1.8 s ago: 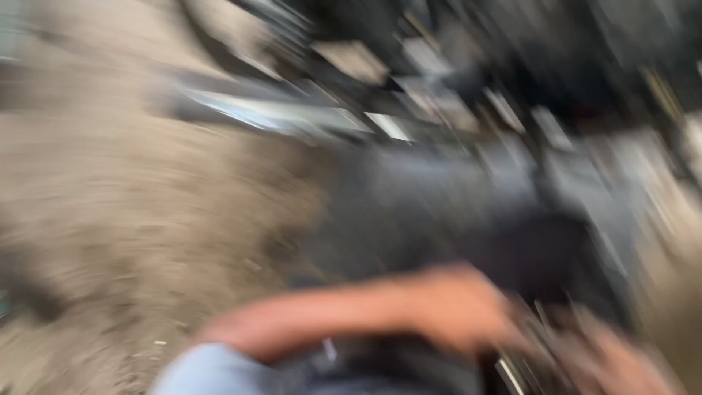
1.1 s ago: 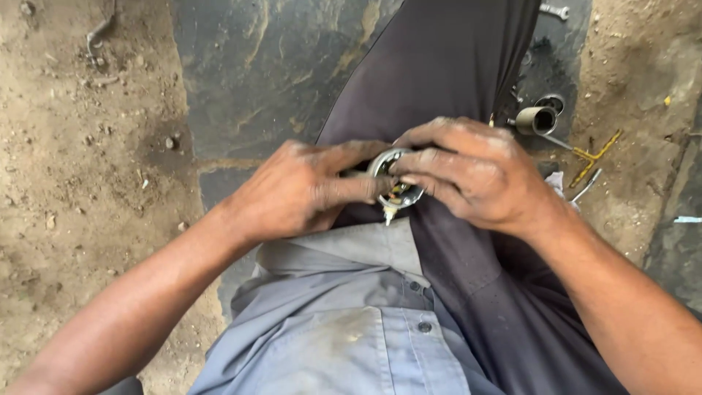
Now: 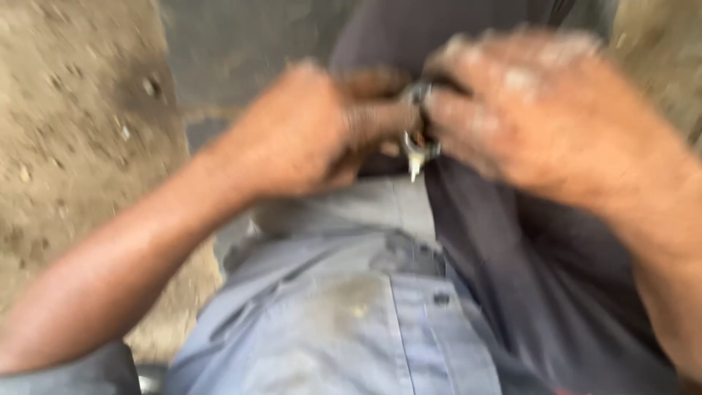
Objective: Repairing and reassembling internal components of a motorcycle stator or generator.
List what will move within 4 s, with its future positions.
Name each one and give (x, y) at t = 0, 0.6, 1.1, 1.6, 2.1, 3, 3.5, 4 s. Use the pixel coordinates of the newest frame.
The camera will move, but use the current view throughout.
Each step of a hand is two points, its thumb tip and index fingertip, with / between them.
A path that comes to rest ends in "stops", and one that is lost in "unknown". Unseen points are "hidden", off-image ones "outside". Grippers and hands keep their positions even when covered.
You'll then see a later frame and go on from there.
round metal motor end cap with brush holder: (422, 123) (425, 122) (426, 116) (424, 106) (428, 90) (428, 85) stops
left hand: (395, 144)/(418, 118) (379, 143)/(416, 123) (365, 147)/(414, 118) (372, 152)/(414, 115) (378, 167)/(418, 108) (384, 170)/(415, 102) (384, 172)/(419, 101) (386, 164)/(417, 97)
right hand: (441, 133)/(439, 103) (438, 135)/(434, 100) (438, 131)/(430, 97) (431, 122)/(425, 81) (434, 92)/(467, 53) (440, 81)/(460, 49) (440, 87)/(457, 65) (441, 79)/(458, 48)

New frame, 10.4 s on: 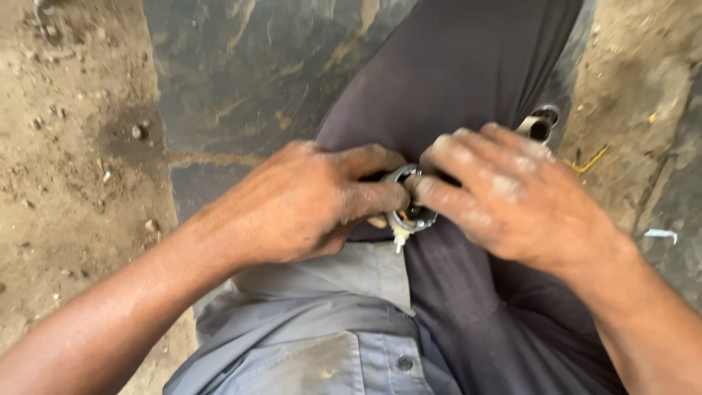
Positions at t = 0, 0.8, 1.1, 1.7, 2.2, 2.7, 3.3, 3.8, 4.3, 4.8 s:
left hand: (364, 215)/(405, 196) (365, 215)/(402, 200) (356, 216)/(395, 202) (357, 217)/(392, 206) (359, 219)/(391, 204) (363, 222)/(397, 201) (367, 222)/(394, 200) (368, 216)/(392, 200) (367, 217)/(392, 200) (367, 217)/(396, 196)
right hand: (445, 199)/(430, 180) (423, 212)/(421, 186) (432, 200)/(424, 185) (414, 212)/(412, 182) (419, 215)/(417, 183) (436, 215)/(427, 180) (435, 214)/(433, 181) (428, 208)/(421, 179) (430, 212)/(427, 185) (429, 208)/(438, 184)

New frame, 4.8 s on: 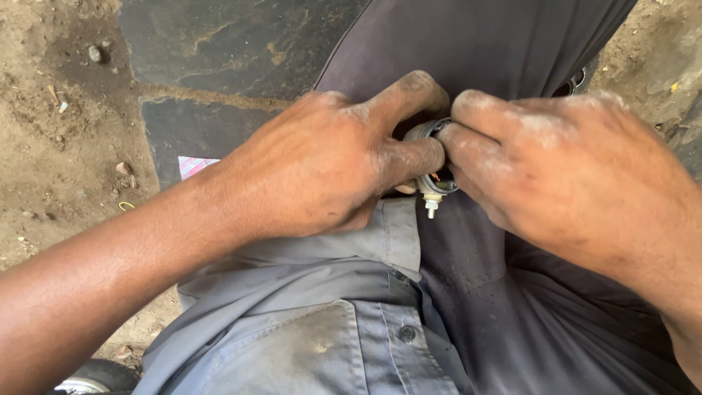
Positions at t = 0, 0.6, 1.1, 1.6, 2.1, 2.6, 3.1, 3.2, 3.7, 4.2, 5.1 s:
round metal motor end cap with brush holder: (437, 157) (433, 157) (433, 162) (440, 169) (442, 164) (461, 173) (466, 176) (465, 174) (490, 182) (433, 191) (460, 191)
left hand: (389, 175)/(428, 152) (391, 174)/(426, 159) (394, 178)/(437, 157) (383, 188)/(433, 172) (392, 176)/(436, 165) (390, 184)/(453, 176) (412, 187)/(464, 179) (409, 187)/(455, 179) (432, 222)/(479, 192) (402, 196)/(445, 187) (437, 200)/(471, 187)
right hand: (462, 170)/(475, 143) (462, 164)/(456, 131) (477, 150)/(458, 140) (498, 155)/(459, 156) (479, 147)/(459, 148) (471, 171)/(478, 153) (465, 184)/(476, 158) (470, 183)/(478, 154) (562, 190)/(574, 160) (533, 172)/(536, 164) (468, 188)/(465, 177)

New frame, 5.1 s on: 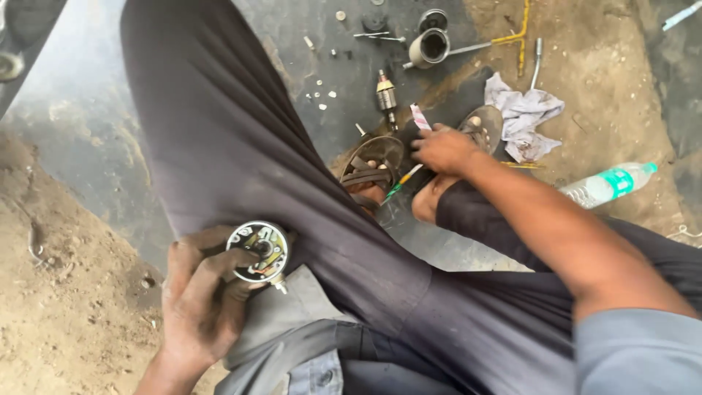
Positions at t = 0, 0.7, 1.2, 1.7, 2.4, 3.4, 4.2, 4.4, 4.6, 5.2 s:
round metal motor end cap with brush holder: (258, 251) (268, 245) (272, 246) (276, 234) (276, 239) (283, 237) stops
screwdriver shaft with yellow band: (407, 177) (412, 137) (526, 68) (569, 169) (395, 264) (336, 269) (348, 227) (323, 219) (320, 221) (312, 209)
green screwdriver handle: (392, 192) (394, 145) (406, 133) stops
left hand: (253, 267)/(246, 251) (250, 265)/(256, 247) (254, 258)/(260, 241) (265, 267)/(263, 243) (267, 263)/(261, 247) (262, 268)/(269, 241) (263, 265)/(267, 239) (264, 265)/(268, 239) (265, 265)/(272, 239) (264, 261)/(274, 235)
right hand: (425, 149)/(418, 142) (433, 126)/(428, 121) (581, 87)/(567, 79) (548, 163)/(540, 153) (357, 262)/(367, 238) (293, 267)/(299, 244) (312, 232)/(339, 208) (293, 224)/(319, 198) (289, 224)/(314, 200) (281, 219)/(293, 201)

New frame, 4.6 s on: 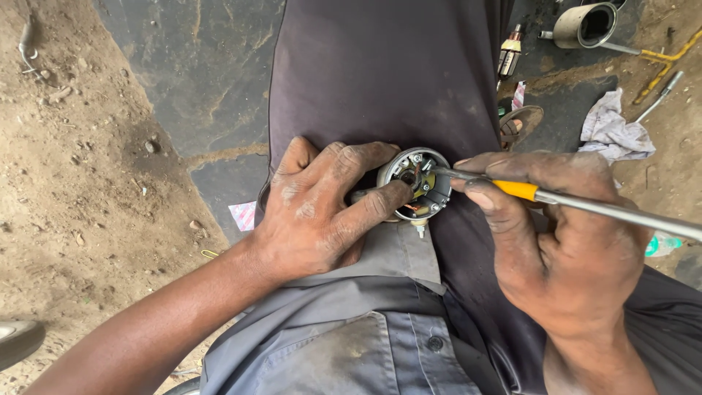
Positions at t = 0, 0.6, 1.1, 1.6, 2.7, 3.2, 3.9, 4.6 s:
screwdriver shaft with yellow band: (526, 192) (502, 173) (489, 180) (498, 183) (507, 179) (500, 172) (498, 181) (496, 182)
left hand: (372, 214)/(404, 189) (376, 209)/(413, 185) (385, 210)/(403, 177) (392, 212)/(401, 205) (412, 207)/(388, 216) (407, 208)/(383, 220) (413, 211)/(384, 225) (409, 218)/(378, 228)
right hand: (482, 182)/(525, 164) (459, 171)/(485, 154) (449, 180)/(478, 156) (470, 178)/(488, 163) (480, 177)/(520, 173) (474, 173)/(512, 170) (471, 181)/(503, 174) (470, 184)/(516, 180)

